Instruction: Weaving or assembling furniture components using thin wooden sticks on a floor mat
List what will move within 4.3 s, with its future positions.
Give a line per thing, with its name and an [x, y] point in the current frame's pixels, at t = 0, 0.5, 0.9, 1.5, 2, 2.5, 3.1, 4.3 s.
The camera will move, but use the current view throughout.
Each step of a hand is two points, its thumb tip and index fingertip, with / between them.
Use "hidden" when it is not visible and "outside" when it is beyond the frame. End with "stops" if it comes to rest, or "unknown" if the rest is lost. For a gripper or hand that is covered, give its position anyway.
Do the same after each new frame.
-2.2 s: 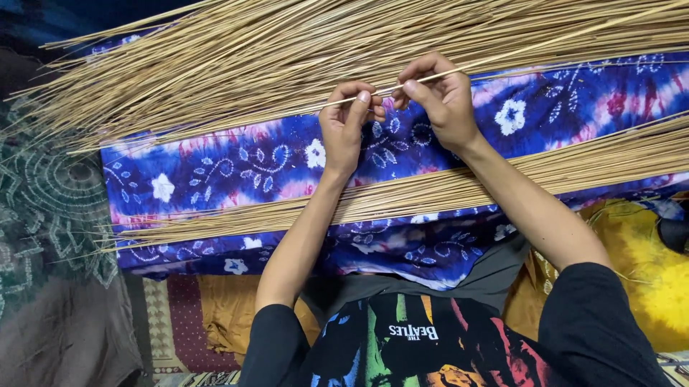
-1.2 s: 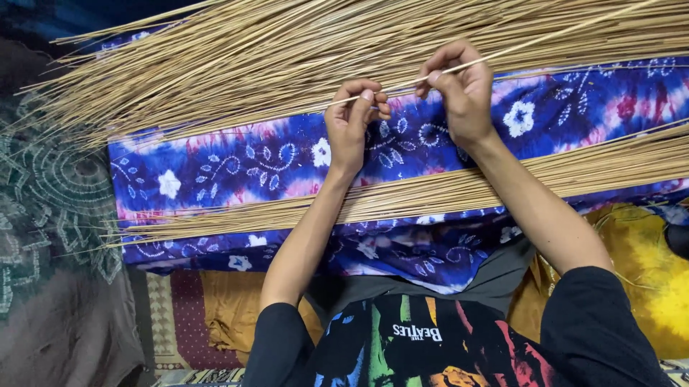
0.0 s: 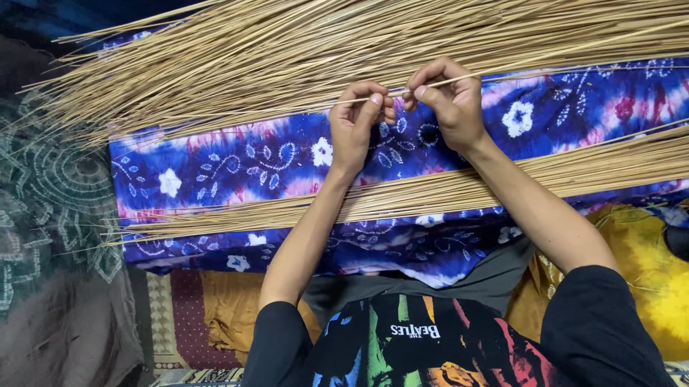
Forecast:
left hand: [377, 98]/[381, 89] [379, 99]/[383, 91] [375, 97]/[378, 88] [372, 96]/[375, 90] [386, 102]/[390, 93] [378, 100]/[382, 92] [364, 97]/[370, 90] [391, 102]/[394, 80]

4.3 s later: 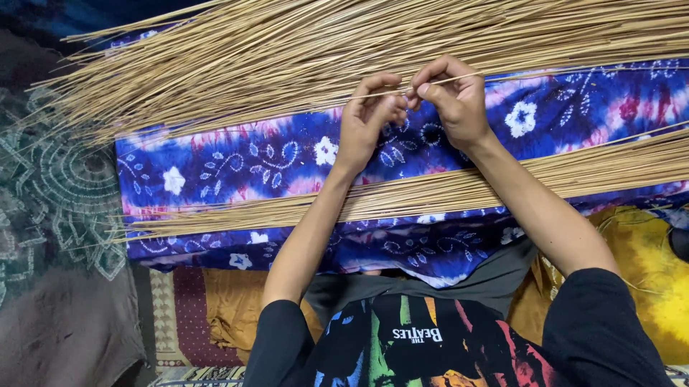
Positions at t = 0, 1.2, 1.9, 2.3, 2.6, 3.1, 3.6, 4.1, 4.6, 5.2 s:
thin wooden stick: [403, 90] [394, 91] [397, 90] [394, 90] [388, 87] [384, 88] [377, 95] [365, 100] [343, 106] [315, 110]
left hand: [392, 101]/[395, 79] [369, 97]/[372, 87] [372, 97]/[376, 88] [372, 98]/[373, 89] [355, 98]/[357, 90] [351, 99]/[353, 92] [353, 104]/[356, 98] [356, 102]/[361, 96] stops

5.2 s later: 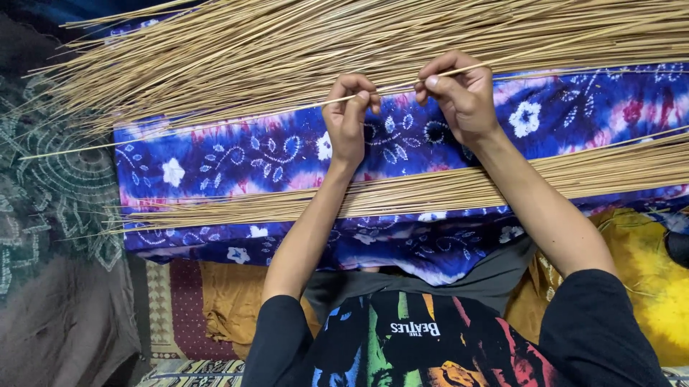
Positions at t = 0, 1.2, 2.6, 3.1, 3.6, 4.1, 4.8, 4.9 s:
thin wooden stick: [323, 103] [281, 109] [273, 126] [263, 129] [257, 134] [256, 136] stops
right hand: [429, 81]/[428, 73] [445, 70]/[446, 61] [439, 66]/[438, 59] [438, 66]/[434, 61] [466, 51]/[453, 57] [463, 57]/[457, 57] [457, 61]/[455, 60] [452, 64]/[452, 60]

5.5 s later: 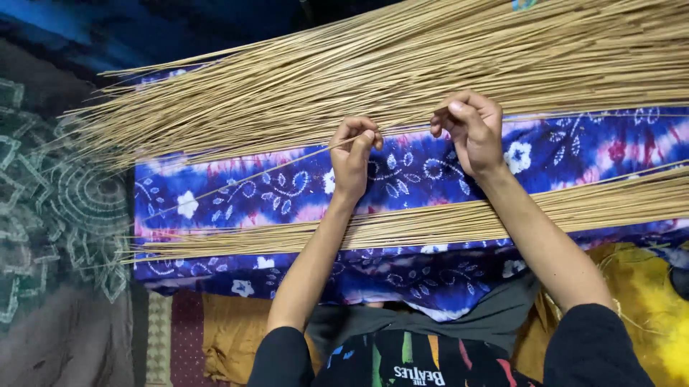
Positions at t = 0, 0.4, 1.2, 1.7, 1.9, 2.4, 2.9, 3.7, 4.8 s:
thin wooden stick: [264, 172] [240, 181] [233, 183] [235, 180] [227, 165] [247, 149] [240, 145] [226, 158] hidden
left hand: [371, 130]/[374, 126] [371, 130]/[373, 124] [382, 135]/[380, 127] [384, 135]/[382, 128] [378, 131]/[379, 123] [393, 137]/[397, 136] [391, 139]/[396, 137] [371, 128]/[382, 126] [348, 219]/[350, 212]
right hand: [454, 102]/[445, 107] [450, 105]/[442, 103] [457, 103]/[453, 104] [460, 104]/[458, 108] [455, 110]/[454, 117] [429, 135]/[431, 142] [433, 129]/[436, 141] [428, 131]/[418, 125] [514, 196]/[509, 189]

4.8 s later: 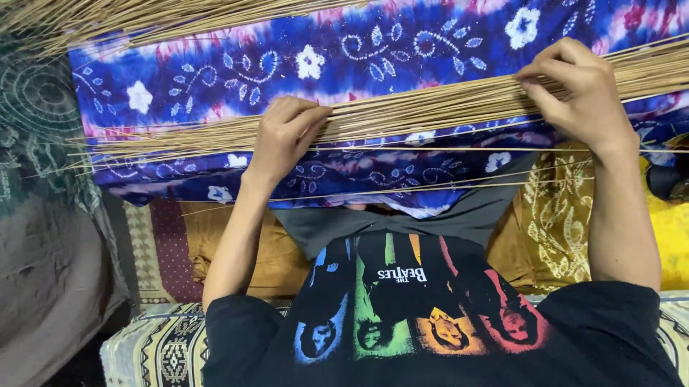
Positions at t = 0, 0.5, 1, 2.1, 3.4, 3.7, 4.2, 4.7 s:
small bundle of wooden sticks: [409, 112] [412, 110] [412, 110] [414, 106] [414, 89] [409, 125] [407, 139] [403, 159]
left hand: [326, 118]/[328, 109] [358, 138]/[356, 123] [345, 128]/[344, 127] [366, 212]/[371, 201] [341, 121]/[326, 77] [314, 136]/[319, 114] [303, 146]/[303, 140] [280, 152]/[276, 151]
right hand: [526, 81]/[521, 72] [466, 127]/[473, 130] [471, 114]/[480, 113] [434, 226]/[433, 209] [487, 104]/[505, 46] [514, 106]/[514, 87] [527, 132]/[511, 98] [507, 171]/[504, 137]

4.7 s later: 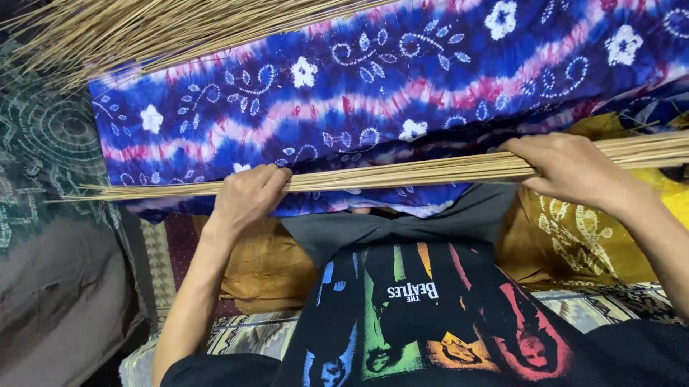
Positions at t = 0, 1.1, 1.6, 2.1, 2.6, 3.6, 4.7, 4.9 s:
small bundle of wooden sticks: [409, 173] [433, 110] [431, 129] [427, 131] [434, 82] [385, 76] stops
left hand: [285, 175]/[281, 174] [282, 136]/[271, 134] [308, 156]/[290, 157] [315, 160]/[295, 164] [297, 127]/[291, 110] outside outside outside
right hand: [519, 179]/[513, 144] [496, 139]/[527, 85] [442, 182]/[451, 91] [460, 119]/[454, 97] [520, 81]/[549, 46] outside outside outside

